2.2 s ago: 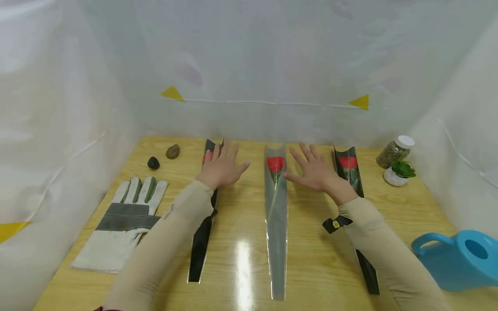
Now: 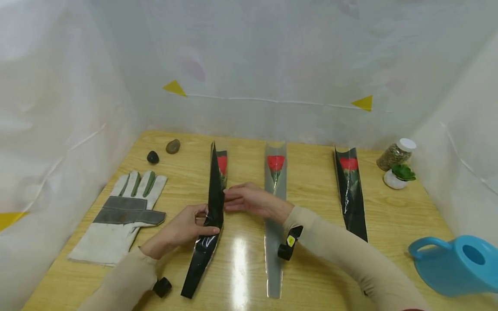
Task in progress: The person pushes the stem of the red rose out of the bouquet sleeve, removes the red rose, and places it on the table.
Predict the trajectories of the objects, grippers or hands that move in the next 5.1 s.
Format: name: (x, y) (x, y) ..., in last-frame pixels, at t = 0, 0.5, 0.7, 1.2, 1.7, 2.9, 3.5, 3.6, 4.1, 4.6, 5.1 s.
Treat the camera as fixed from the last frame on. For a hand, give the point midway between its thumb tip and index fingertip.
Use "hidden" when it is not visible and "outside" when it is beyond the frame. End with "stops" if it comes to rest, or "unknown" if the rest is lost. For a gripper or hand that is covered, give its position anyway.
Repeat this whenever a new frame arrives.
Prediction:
black bouquet sleeve: (213, 218) (226, 193) (233, 182) (242, 170) (241, 176) (241, 183) (248, 177) (249, 176) (247, 176) (243, 182) (239, 183)
red rose with leafy stem: (223, 180) (241, 162) (250, 154) (259, 145) (255, 147) (261, 142) (275, 138) (275, 139) (271, 142) (264, 147) (269, 152)
left hand: (222, 224) (222, 213) (227, 217) (229, 218) (233, 215) (227, 222) (234, 226) (235, 223) (239, 223) (239, 222) (235, 216)
right hand: (225, 194) (242, 163) (249, 153) (259, 143) (250, 155) (246, 166) (263, 145) (264, 144) (259, 148) (251, 156) (252, 163)

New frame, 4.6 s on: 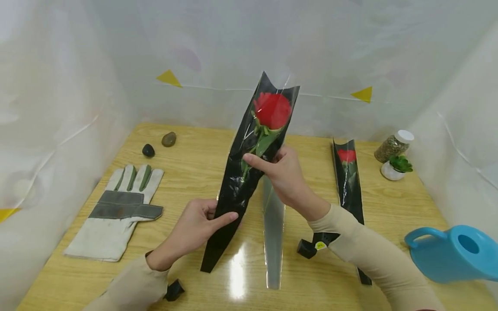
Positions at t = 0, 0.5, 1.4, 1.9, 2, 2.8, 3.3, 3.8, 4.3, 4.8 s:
black bouquet sleeve: (242, 177) (238, 178) (238, 185) (242, 186) (242, 187) (241, 195) (239, 199) (237, 201) (239, 193) (241, 203)
red rose with leafy stem: (263, 141) (268, 146) (274, 149) (284, 147) (286, 148) (281, 156) (278, 156) (278, 154) (295, 142) (288, 147)
left hand: (238, 217) (234, 211) (235, 206) (230, 215) (229, 216) (235, 215) (234, 216) (236, 214) (222, 219) (233, 226)
right hand: (250, 150) (250, 158) (250, 167) (260, 158) (263, 155) (268, 154) (255, 169) (251, 172) (266, 155) (277, 145)

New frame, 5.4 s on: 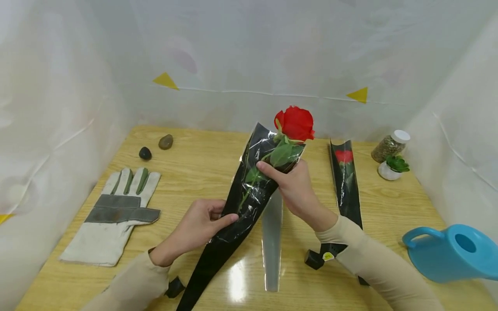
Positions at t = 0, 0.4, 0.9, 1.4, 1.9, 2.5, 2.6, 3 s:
black bouquet sleeve: (239, 212) (237, 217) (233, 224) (234, 220) (236, 218) (231, 217) (231, 217) (229, 222)
red rose with leafy stem: (279, 152) (277, 151) (275, 149) (283, 145) (282, 141) (280, 155) (281, 154) (304, 136)
left hand: (232, 221) (229, 219) (233, 217) (234, 219) (239, 220) (243, 215) stops
right hand: (265, 155) (257, 166) (249, 177) (259, 163) (262, 159) (276, 142) (284, 135) (312, 116)

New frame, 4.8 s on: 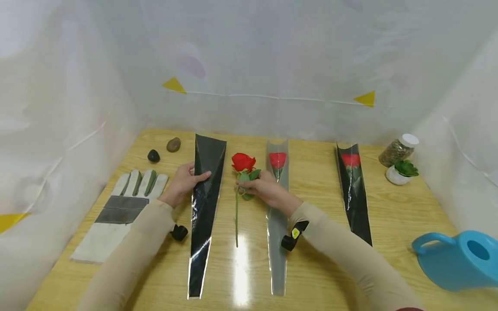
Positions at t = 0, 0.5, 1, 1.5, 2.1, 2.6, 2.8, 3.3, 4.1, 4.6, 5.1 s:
black bouquet sleeve: (204, 212) (206, 212) (209, 203) stops
translucent gray bouquet sleeve: (278, 219) (278, 219) (278, 219) (278, 219) (275, 216) (273, 200) (273, 185) (293, 169) stops
red rose with leafy stem: (278, 174) (278, 174) (278, 174) (278, 174) (275, 172) (280, 146) (281, 130) hidden hidden hidden hidden
left hand: (211, 168) (205, 169) (227, 169) (269, 215) (271, 214) (274, 214) (272, 211) (263, 219) (265, 209) (266, 204) (267, 201)
right hand: (243, 181) (244, 181) (269, 165) (290, 166) (281, 181) (285, 163) (290, 153) (309, 136) (313, 146) (306, 154) (308, 151)

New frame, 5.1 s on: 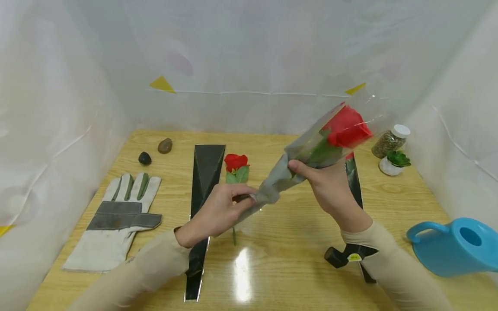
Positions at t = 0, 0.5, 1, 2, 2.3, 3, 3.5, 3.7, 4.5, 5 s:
translucent gray bouquet sleeve: (286, 171) (294, 167) (289, 167) (285, 164) (292, 161) (299, 157) (291, 164) (289, 167) (282, 173) (282, 172)
red rose with leafy stem: (323, 151) (338, 143) (328, 141) (326, 132) (334, 128) (351, 118) (343, 131) (338, 132) (332, 130) (331, 130)
left hand: (262, 201) (253, 212) (249, 212) (262, 209) (267, 209) (256, 218) (250, 218) (255, 220) (259, 220) (259, 222)
right hand: (301, 148) (314, 138) (303, 144) (283, 161) (289, 156) (305, 143) (315, 137) (313, 137) (292, 157) (291, 159)

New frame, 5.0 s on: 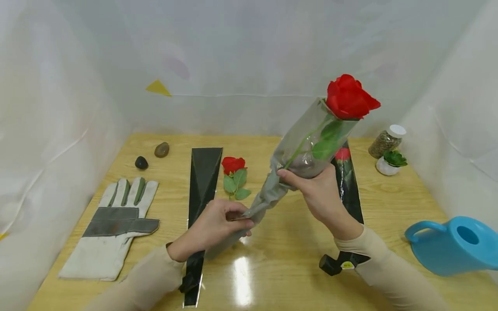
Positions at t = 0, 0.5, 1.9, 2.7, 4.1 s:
red rose with leafy stem: (327, 131) (342, 124) (328, 111) (350, 113) (314, 93)
left hand: (256, 224) (245, 232) (249, 230) (244, 232) (260, 227)
right hand: (287, 161) (305, 144) (287, 161) (306, 142) (274, 165)

